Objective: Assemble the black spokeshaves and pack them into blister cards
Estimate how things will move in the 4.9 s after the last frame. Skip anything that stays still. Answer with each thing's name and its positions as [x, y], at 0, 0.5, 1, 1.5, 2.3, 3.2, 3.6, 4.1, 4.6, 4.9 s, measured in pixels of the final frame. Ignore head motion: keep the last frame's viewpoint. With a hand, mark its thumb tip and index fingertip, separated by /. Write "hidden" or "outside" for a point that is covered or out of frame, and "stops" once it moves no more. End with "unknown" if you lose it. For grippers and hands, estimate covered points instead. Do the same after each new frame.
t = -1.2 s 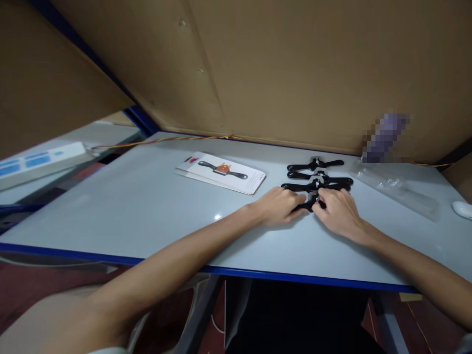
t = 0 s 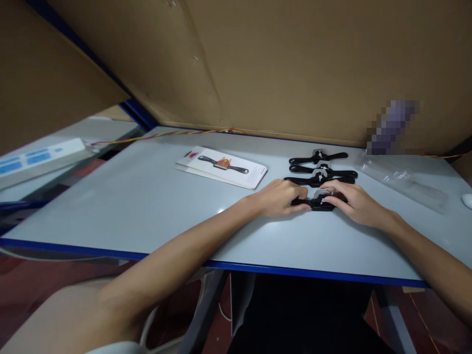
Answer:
slotted steel blade: hidden hidden hidden hidden hidden hidden [321, 198] [321, 192] [308, 191] [307, 192]
left hand: [309, 206]/[297, 205] [308, 206]/[297, 206] [308, 206]/[297, 205] [309, 206]/[297, 206] [309, 206]/[298, 205] [308, 205]/[299, 204] [311, 205]/[310, 196] [317, 195]/[317, 194] [310, 191]/[309, 186] [311, 191]/[310, 184]
right hand: [324, 197]/[317, 190] [321, 199]/[317, 192] [320, 198]/[316, 192] [321, 205]/[318, 192] [330, 200]/[324, 203] [329, 197]/[321, 203] [336, 188]/[328, 189] [335, 195]/[332, 198] [335, 201]/[335, 202] [335, 188]/[334, 194]

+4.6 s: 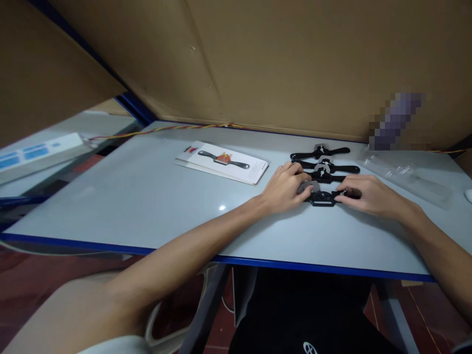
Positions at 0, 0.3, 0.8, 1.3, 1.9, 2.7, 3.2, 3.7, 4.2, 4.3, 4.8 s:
left hand: [312, 186]/[310, 182] [313, 187]/[312, 180] [313, 192]/[314, 179] [314, 197]/[313, 176] stops
right hand: [337, 196]/[337, 198] [337, 183]/[336, 190] [322, 174]/[329, 177] [325, 168]/[327, 170] [326, 171]/[330, 170] [323, 170]/[329, 171] [325, 170]/[326, 170] [323, 170]/[329, 170] [324, 170]/[328, 170] [320, 173]/[326, 170] [334, 177]/[328, 172]

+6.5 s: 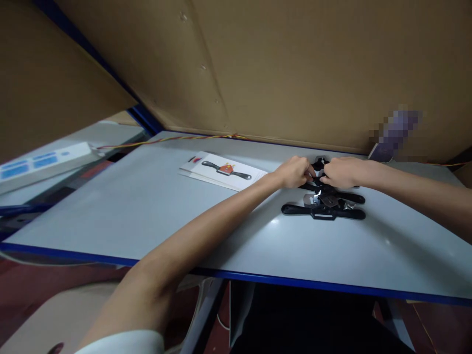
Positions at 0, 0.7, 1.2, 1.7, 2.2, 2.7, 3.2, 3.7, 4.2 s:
black spokeshave body: [318, 179] [321, 179] [322, 179] [323, 180] [325, 181] [325, 181] [323, 181] [327, 181] [327, 179]
slotted steel blade: hidden hidden hidden hidden hidden hidden [329, 178] [343, 182] [333, 191]
left hand: [305, 179]/[314, 180] [306, 178]/[314, 181] [306, 179]/[313, 181] [309, 181]/[314, 184] [311, 182]/[318, 185] [310, 182]/[317, 185] [311, 181]/[318, 183] [316, 178]/[318, 173] unknown
right hand: [320, 181]/[326, 183] [325, 176]/[323, 174] [322, 178]/[329, 174] [324, 174]/[328, 176] [330, 179]/[329, 176] [329, 177]/[330, 174] [331, 181]/[327, 179] [343, 184]/[338, 183] [358, 196]/[341, 189]

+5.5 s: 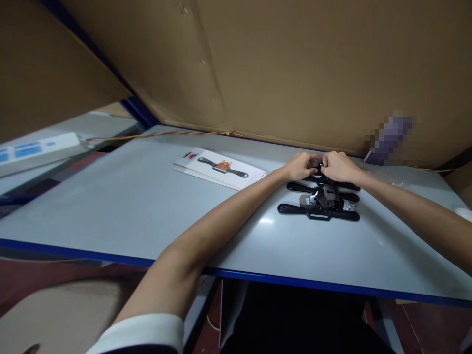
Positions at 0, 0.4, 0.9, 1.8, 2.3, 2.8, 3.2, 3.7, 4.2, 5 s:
slotted steel blade: hidden hidden hidden hidden [318, 164] [320, 161] [314, 168] [304, 179] stops
left hand: [314, 171]/[321, 165] [314, 171]/[319, 166] [314, 171]/[320, 163] [314, 171]/[319, 162] [314, 172]/[319, 163] [321, 162]/[320, 163] [318, 167]/[308, 175] [298, 173]/[290, 180] [313, 212]/[317, 204] [320, 209]/[331, 196]
right hand: [322, 169]/[322, 171] [326, 170]/[321, 175] [318, 166]/[325, 158] [320, 166]/[323, 160] [322, 167]/[325, 162] [328, 174]/[322, 159] [355, 176]/[352, 175] [354, 190]/[353, 187] [337, 211]/[330, 204] [347, 197]/[333, 189]

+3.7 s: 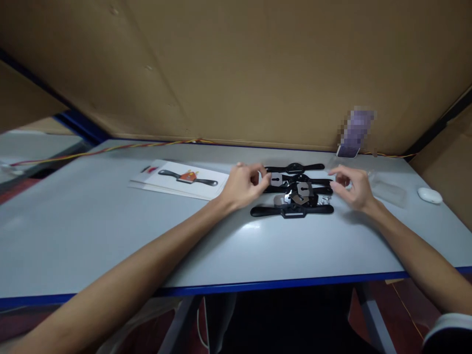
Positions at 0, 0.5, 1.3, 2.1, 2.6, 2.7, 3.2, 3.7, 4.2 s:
slotted steel blade: [299, 199] [299, 199] hidden [305, 199] [298, 197] [301, 195] [304, 187] [296, 202] [296, 205]
left hand: [270, 174]/[264, 181] [290, 210]/[295, 202] [296, 207]/[307, 193] [290, 204]/[296, 206] [288, 200]/[290, 205] [287, 198]/[292, 201] [286, 192]/[292, 193] [282, 198]/[283, 198] [280, 197]/[276, 199]
right hand: [327, 183]/[326, 181] [314, 206]/[307, 201] [322, 191]/[309, 185] [322, 186]/[323, 185] [301, 197]/[319, 200] [301, 199]/[319, 201] [307, 188]/[314, 197] [297, 203]/[301, 207] [295, 201]/[296, 203]

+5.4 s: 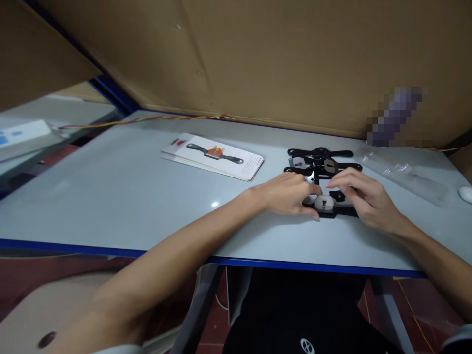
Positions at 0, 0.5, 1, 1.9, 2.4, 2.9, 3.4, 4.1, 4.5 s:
small silver thumb screw: hidden hidden [354, 194] [350, 194] [329, 208] [328, 206] stops
left hand: [319, 217]/[314, 199] [322, 210]/[314, 195] [322, 212]/[316, 195] [319, 210]/[323, 194] [319, 206]/[324, 201] [320, 216]/[323, 198] [320, 220]/[322, 200] [318, 217]/[311, 205] [318, 218]/[311, 206]
right hand: [340, 186]/[324, 191] [334, 191]/[325, 187] [358, 181]/[363, 180] [350, 194]/[357, 197] [332, 207]/[331, 212] [332, 205]/[330, 213] [330, 209]/[332, 214] [327, 205]/[331, 212] [328, 209]/[329, 210]

